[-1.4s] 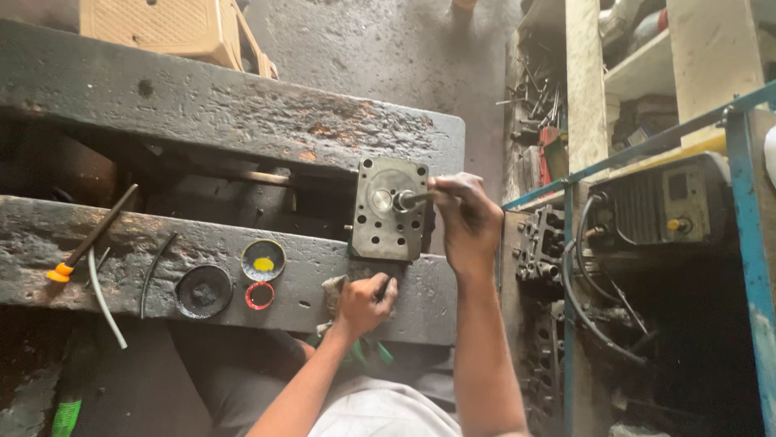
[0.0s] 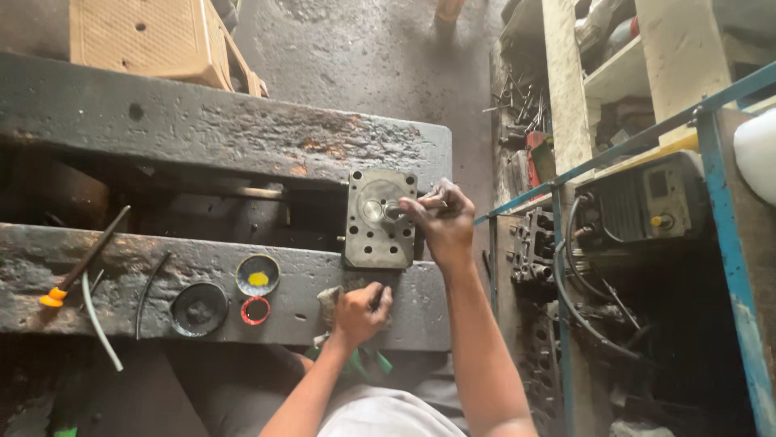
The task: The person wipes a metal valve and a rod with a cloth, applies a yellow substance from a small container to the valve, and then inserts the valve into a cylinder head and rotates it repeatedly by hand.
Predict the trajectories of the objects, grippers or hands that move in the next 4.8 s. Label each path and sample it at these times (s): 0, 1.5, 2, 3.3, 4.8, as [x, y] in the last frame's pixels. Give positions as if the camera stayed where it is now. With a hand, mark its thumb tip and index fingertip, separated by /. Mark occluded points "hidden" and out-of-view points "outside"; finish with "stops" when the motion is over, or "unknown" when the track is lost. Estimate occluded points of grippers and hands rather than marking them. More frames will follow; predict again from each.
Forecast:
left hand: [389, 293]/[381, 298] [386, 289]/[379, 296] [390, 291]/[382, 298] [420, 159]/[436, 146] [387, 154]/[422, 145]
right hand: [407, 206]/[422, 208] [411, 218]/[408, 205] [403, 203]/[404, 198] [440, 171]/[465, 152] [414, 170]/[443, 148]

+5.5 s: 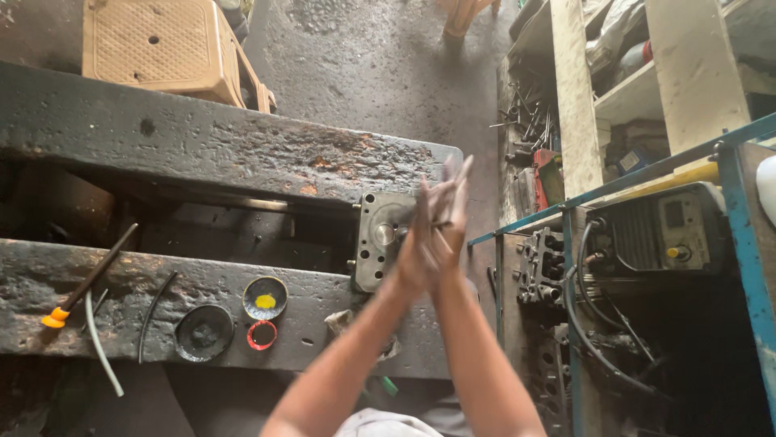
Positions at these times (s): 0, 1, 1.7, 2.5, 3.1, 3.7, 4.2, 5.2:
metal valve with dark rod stem: [420, 228] [417, 238] [433, 230] [425, 243] [425, 234] [419, 242] [424, 237] [431, 229]
left hand: [453, 248]/[434, 186] [419, 175]/[423, 139] [465, 281]/[441, 222] [400, 333]/[400, 311] [394, 335]/[394, 314] [293, 334]/[277, 300] [297, 329]/[284, 300] [398, 269]/[396, 222]
right hand: [427, 199]/[463, 172] [461, 209]/[463, 176] [490, 170]/[489, 142] [449, 240]/[441, 239] [434, 232]/[423, 223] [401, 244]/[425, 216] [419, 238]/[440, 211] [423, 231]/[434, 221]

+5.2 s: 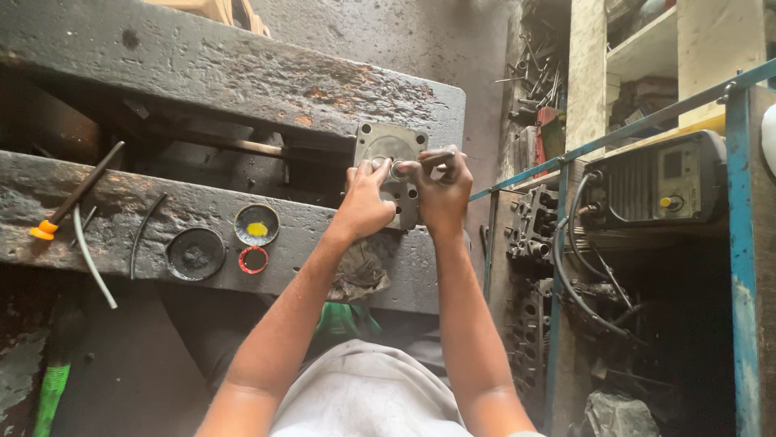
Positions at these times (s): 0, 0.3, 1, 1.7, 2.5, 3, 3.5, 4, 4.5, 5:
metal valve with dark rod stem: [421, 164] [419, 164] [418, 161] [413, 163] [430, 153] [424, 168] [408, 172] [418, 169] [435, 159] [427, 170]
left hand: [387, 206]/[387, 160] [386, 208]/[386, 160] [382, 204]/[389, 159] [384, 261]/[380, 238] [441, 159]/[434, 108] [397, 119]/[455, 92] [411, 88]/[425, 52] [425, 116]/[429, 77] [471, 193]/[439, 119] [460, 216]/[425, 151]
right hand: [413, 165]/[424, 155] [420, 166]/[421, 142] [419, 163]/[417, 153] [449, 135]/[433, 150] [457, 136]/[419, 129] [450, 156]/[452, 135] [457, 127]/[470, 105] [464, 123]/[463, 98] [491, 102]/[497, 79] [480, 106]/[486, 85]

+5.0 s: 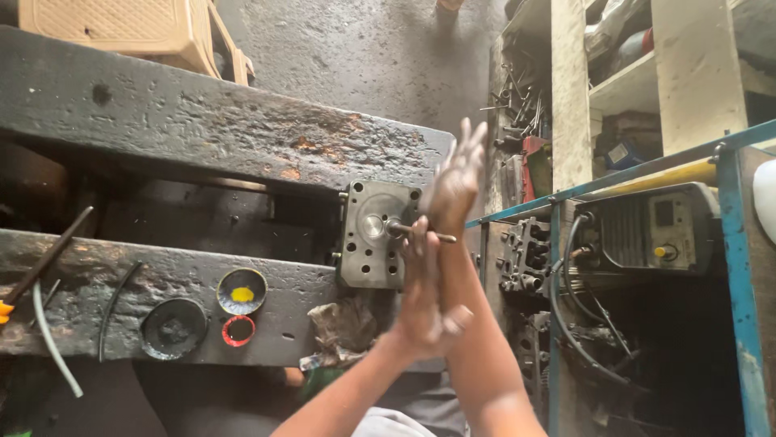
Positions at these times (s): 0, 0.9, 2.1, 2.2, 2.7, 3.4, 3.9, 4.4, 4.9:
metal valve with dark rod stem: [421, 234] [412, 238] [412, 223] [421, 227] [424, 224] [407, 230] [402, 221] [410, 219] [398, 234]
left hand: [460, 295]/[422, 229] [450, 301]/[423, 229] [409, 181]/[423, 152] [445, 273]/[419, 205] [470, 297]/[437, 228] [408, 194]/[411, 133] [295, 256]/[291, 229] [401, 195]/[414, 150] [423, 158]/[408, 109]
right hand: [473, 163]/[477, 137] [467, 151]/[472, 124] [440, 204]/[424, 179] [475, 150]/[478, 121] [478, 146]/[483, 113] [436, 217]/[432, 180] [451, 186]/[432, 220] [440, 196]/[412, 177] [423, 236]/[419, 196]

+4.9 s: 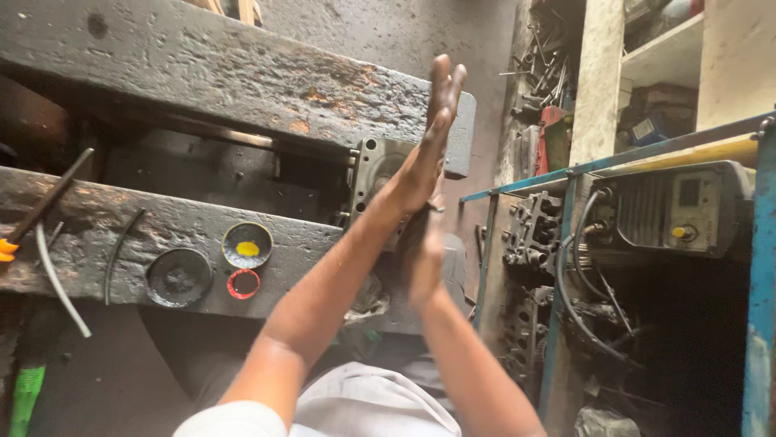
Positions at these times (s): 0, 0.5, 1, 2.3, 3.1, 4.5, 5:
metal valve with dark rod stem: [415, 202] [424, 197] [433, 199] [433, 201] [424, 196] [423, 203] [427, 209]
left hand: [450, 118]/[437, 63] [398, 290]/[398, 280] [381, 282]/[378, 280] [380, 278]/[375, 276] [378, 282]/[372, 285] stops
right hand: [441, 205]/[440, 162] [456, 190]/[457, 157] [448, 210]/[455, 201] [439, 225]/[478, 181] [428, 195]/[445, 198] [419, 207]/[411, 203] [454, 215]/[453, 203]

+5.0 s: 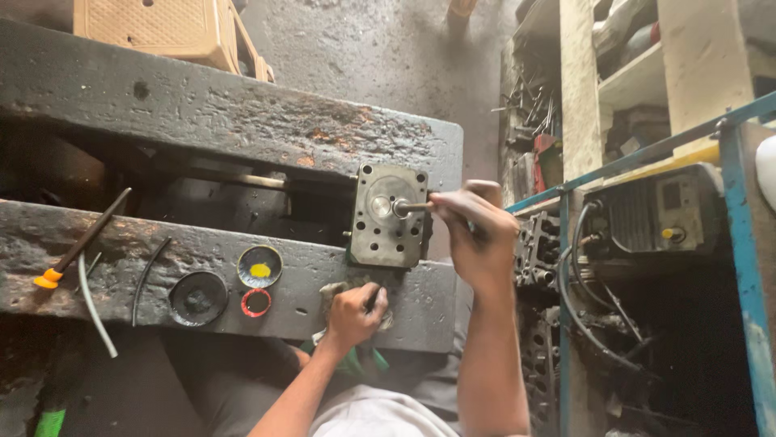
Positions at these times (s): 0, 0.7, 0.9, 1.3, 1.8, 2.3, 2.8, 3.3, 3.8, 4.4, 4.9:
metal valve with dark rod stem: [418, 208] [418, 197] [413, 197] [421, 203] [428, 206] [425, 195] [401, 206] [410, 205] [417, 216] [426, 223] [429, 218]
left hand: [385, 290]/[380, 291] [386, 287]/[382, 287] [386, 288]/[384, 285] [375, 208]/[365, 177] [455, 249]/[431, 188] [446, 187]/[423, 140] [423, 154]/[426, 118] [374, 308]/[354, 268] [282, 313]/[265, 276] [287, 311]/[271, 287] [281, 304]/[268, 286]
right hand: [441, 211]/[440, 201] [394, 206]/[425, 186] [434, 151]/[441, 188] [459, 175]/[446, 205] [483, 135]/[496, 112] [467, 169]/[465, 141] [435, 198]/[439, 171] [478, 145]/[431, 143] [447, 171]/[451, 204] [461, 178]/[456, 213] [453, 182]/[449, 215]

